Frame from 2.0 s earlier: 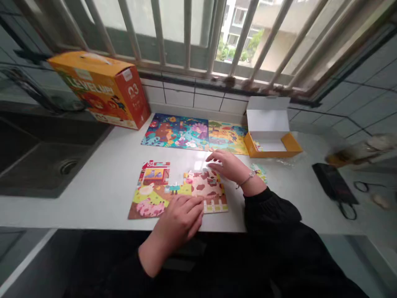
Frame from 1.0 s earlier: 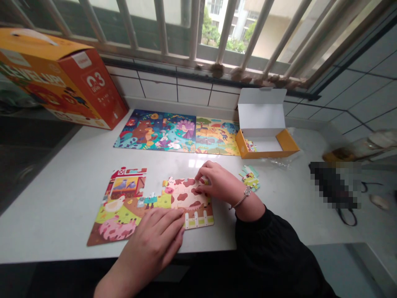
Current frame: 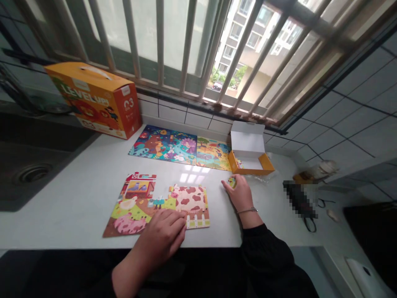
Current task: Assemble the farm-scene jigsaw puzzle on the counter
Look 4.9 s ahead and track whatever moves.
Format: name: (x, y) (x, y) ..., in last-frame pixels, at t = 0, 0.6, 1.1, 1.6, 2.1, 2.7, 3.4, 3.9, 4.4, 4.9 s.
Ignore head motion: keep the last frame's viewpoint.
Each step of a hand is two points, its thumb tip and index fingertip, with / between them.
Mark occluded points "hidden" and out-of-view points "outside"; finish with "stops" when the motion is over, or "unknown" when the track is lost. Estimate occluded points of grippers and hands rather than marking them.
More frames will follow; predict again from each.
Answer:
yellow-green and blue puzzle piece: (232, 181) (199, 165) (205, 170) (201, 170) (199, 169) (206, 171) stops
pale blue puzzle piece: hidden (190, 173) (192, 174) (192, 172) (191, 174) (172, 150) (172, 153) (172, 155) hidden hidden
bunch of colourful puzzle pieces: (238, 162) (238, 162) (238, 162) (238, 162) (238, 162) (238, 162) (242, 163) (242, 161) (194, 166) (186, 166)
left hand: (182, 228)/(185, 229) (191, 175)/(192, 172) (191, 173)/(191, 172) (191, 173)/(191, 171) (196, 177)/(193, 176) (177, 156)/(173, 160) (173, 156)/(168, 149) (176, 157)/(172, 153) (191, 163)/(190, 168) (191, 172)/(190, 168)
right hand: (224, 181)/(230, 180) (193, 161)/(197, 164) (201, 157)/(204, 161) (200, 157)/(201, 164) (200, 156)/(202, 164) (207, 156)/(208, 159) (238, 165)/(242, 165) (238, 162)/(242, 162) (188, 169)/(190, 163) (197, 163)/(198, 169)

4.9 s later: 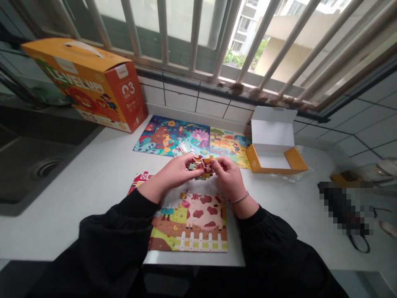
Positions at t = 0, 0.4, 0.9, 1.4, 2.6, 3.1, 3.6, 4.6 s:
bunch of colourful puzzle pieces: (198, 165) (173, 141) (171, 147) (173, 148) stops
farmer face puzzle piece: (208, 166) (192, 173) (171, 186) (170, 186) (170, 186) (167, 186) (166, 186) (170, 187)
red barn puzzle piece: hidden (173, 133) (173, 140) (175, 141) (179, 144) stops
left hand: (205, 172)/(203, 166) (178, 143)/(173, 143) (177, 146)/(174, 145) (178, 147)/(176, 145) (182, 149)/(179, 149) stops
right hand: (212, 161)/(213, 168) (192, 173)/(196, 164) (176, 180)/(184, 182) (175, 184)/(178, 184) (167, 193)/(166, 192) (168, 194)/(162, 191) (166, 196)/(163, 195) (170, 191)/(165, 181)

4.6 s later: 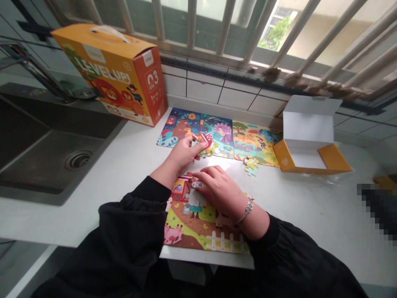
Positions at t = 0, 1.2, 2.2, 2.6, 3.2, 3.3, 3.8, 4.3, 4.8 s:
bunch of colourful puzzle pieces: (205, 145) (204, 145) (205, 145) (205, 146) (195, 157) stops
red barn puzzle piece: (206, 139) (205, 139) (206, 139) (206, 139) (197, 151) stops
left hand: (210, 144)/(206, 144) (209, 144)/(205, 144) (209, 145)/(206, 143) (210, 145)/(206, 144) (198, 155)/(195, 154) stops
right hand: (198, 187)/(192, 177) (199, 187)/(192, 184) stops

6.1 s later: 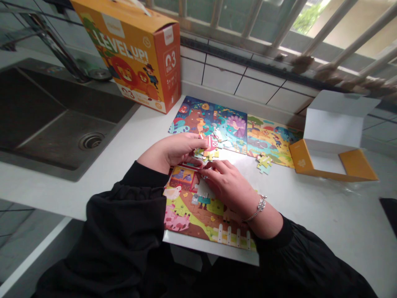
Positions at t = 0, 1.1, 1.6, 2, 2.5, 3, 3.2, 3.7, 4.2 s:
farmer face puzzle piece: (205, 172) (206, 174) (206, 173) (207, 173) (207, 172) (203, 184) (203, 189) (203, 188) (205, 185)
right hand: (207, 179)/(201, 174) (209, 180)/(205, 173) (219, 171)/(210, 169) (208, 181)/(210, 170) (209, 180)/(212, 167) (208, 193)/(207, 183) (206, 198)/(204, 187) (204, 196)/(201, 188) (223, 164)/(225, 166)

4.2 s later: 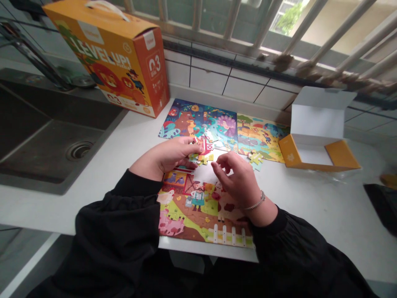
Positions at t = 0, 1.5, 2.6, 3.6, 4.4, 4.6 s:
bunch of colourful puzzle pieces: (202, 153) (201, 136) (202, 139) (209, 143) (203, 143) (203, 143)
red barn puzzle piece: (205, 147) (209, 173) (198, 171) stops
green grass puzzle piece: hidden hidden hidden (211, 157) (215, 174) (216, 174)
left hand: (209, 152)/(204, 150) (204, 137)/(200, 138) (204, 141)/(201, 141) (213, 147)/(205, 151) (207, 139)/(201, 144) (207, 140)/(201, 144)
right hand: (214, 165)/(216, 167) (212, 166)/(205, 161) (201, 183)/(196, 179) (218, 158)/(223, 156) (219, 172)/(223, 173) (220, 172)/(223, 173)

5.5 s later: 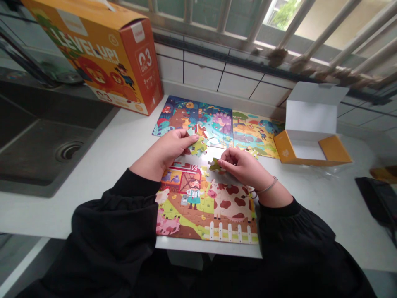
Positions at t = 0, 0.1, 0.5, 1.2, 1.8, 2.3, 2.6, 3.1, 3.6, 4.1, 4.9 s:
bunch of colourful puzzle pieces: (198, 140) (198, 140) (183, 128) (188, 131) (191, 132) (191, 132) (191, 132) (192, 132) (192, 132) (194, 134) (213, 148)
green grass puzzle piece: (215, 165) (212, 162) (198, 162) (207, 165) (211, 168) (239, 175) (239, 175) (238, 176) (239, 176) (240, 177) hidden
left hand: (201, 137)/(197, 142) (201, 137)/(197, 142) (186, 124)/(182, 128) (192, 127)/(189, 131) (194, 128)/(191, 131) (194, 129)/(191, 132) (194, 129)/(191, 131) (195, 130)/(192, 132) (195, 130)/(192, 133) (197, 131)/(192, 134) (221, 153)/(217, 149)
right hand: (217, 162)/(223, 165) (215, 159)/(221, 164) (200, 160)/(204, 160) (209, 160)/(210, 161) (217, 172)/(213, 163) (244, 174)/(245, 174) (242, 180)/(245, 173) (242, 182)/(241, 174) (238, 181)/(245, 174) (242, 185)/(245, 174) (211, 165)/(220, 151)

